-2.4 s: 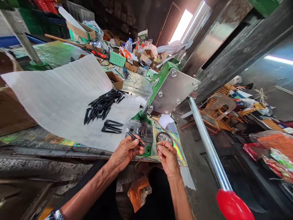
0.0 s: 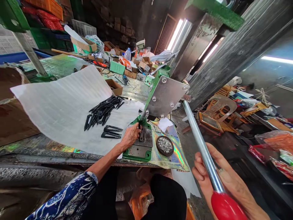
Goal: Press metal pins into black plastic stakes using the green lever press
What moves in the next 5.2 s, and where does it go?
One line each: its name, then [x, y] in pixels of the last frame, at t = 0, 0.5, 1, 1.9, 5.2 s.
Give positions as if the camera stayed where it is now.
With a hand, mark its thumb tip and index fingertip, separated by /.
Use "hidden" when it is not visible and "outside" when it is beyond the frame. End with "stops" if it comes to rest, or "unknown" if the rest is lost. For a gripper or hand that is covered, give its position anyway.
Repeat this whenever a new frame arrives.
steel press lever with red knob: [207, 160] [191, 153] [177, 147] [176, 143] [207, 157]
black plastic stake: [140, 126] [142, 127] [146, 127] [147, 128] [109, 137]
left hand: [140, 130]/[142, 130] [141, 132]/[142, 132] [140, 133]/[144, 131] [140, 134]/[143, 132] [96, 123]/[97, 120]
right hand: [215, 167]/[204, 146] [194, 167]/[184, 153] [166, 154]/[168, 153] [163, 148]/[166, 149] unknown

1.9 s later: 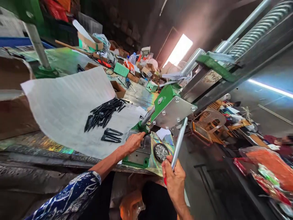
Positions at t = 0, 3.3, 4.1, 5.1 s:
steel press lever with red knob: [176, 153] [205, 169] stops
black plastic stake: [147, 134] [109, 140] stops
black plastic stake: hidden hidden [90, 135] [99, 142]
left hand: [140, 139]/[143, 137] [96, 124]/[96, 121] [95, 141]/[93, 139] [110, 146]/[106, 146]

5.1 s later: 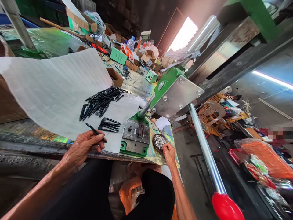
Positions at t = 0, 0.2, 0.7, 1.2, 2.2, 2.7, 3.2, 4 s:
steel press lever with red knob: [209, 160] [209, 160] [209, 160] [209, 160] [209, 160] [211, 161] [209, 159] [188, 152]
black plastic stake: [95, 131] [104, 136] [116, 144] [116, 147] [136, 120] [138, 121] [139, 122] [146, 123]
left hand: [107, 135]/[104, 135] [113, 137]/[110, 140] [121, 145]/[120, 147] [122, 148]/[121, 149] [140, 127]/[139, 126] [142, 126]/[142, 126] [141, 126]/[140, 127] [142, 129]/[144, 127]
right hand: [162, 143]/[164, 148] [161, 144]/[162, 145] [128, 155]/[127, 152] [128, 157]/[128, 152] [164, 148]/[162, 144] [224, 174]/[207, 156] [222, 170]/[203, 154] [178, 160]/[177, 154]

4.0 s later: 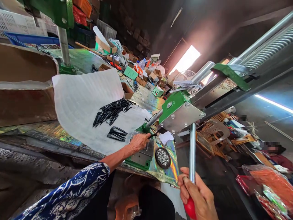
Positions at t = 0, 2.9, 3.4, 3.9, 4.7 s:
steel press lever with red knob: [192, 168] hidden [212, 176] stops
black plastic stake: [152, 136] [114, 141] stops
left hand: [148, 141]/[149, 139] [115, 139]/[116, 144] [98, 124]/[100, 121] [102, 125]/[101, 125] [97, 129]/[94, 130]

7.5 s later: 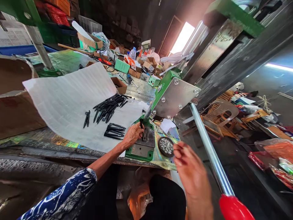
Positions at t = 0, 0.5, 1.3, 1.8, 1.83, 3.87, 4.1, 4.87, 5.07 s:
steel press lever with red knob: [214, 159] [213, 159] [191, 152] [184, 147] [187, 146] hidden hidden [214, 160] [214, 160]
black plastic stake: [141, 125] [142, 126] [151, 126] [154, 127] [154, 128] [106, 140] [108, 140] stops
left hand: [144, 130]/[144, 130] [144, 131]/[145, 130] [145, 133]/[147, 131] [146, 134]/[149, 132] [146, 133]/[149, 132] [115, 138]/[113, 145] [119, 139]/[117, 146] [89, 126]/[84, 121] [87, 125]/[83, 121]
right hand: [184, 148]/[180, 144] [221, 167]/[207, 148] [179, 157]/[178, 154] [170, 150]/[173, 150] [171, 150]/[174, 150] unknown

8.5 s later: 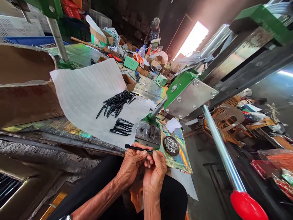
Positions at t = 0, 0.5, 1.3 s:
black plastic stake: [138, 149] [140, 149] [148, 125]
left hand: [150, 152]/[147, 150] [152, 151]/[151, 149] [151, 129]/[152, 129]
right hand: [155, 152]/[154, 155] [152, 152]/[152, 154] [155, 141]/[154, 140]

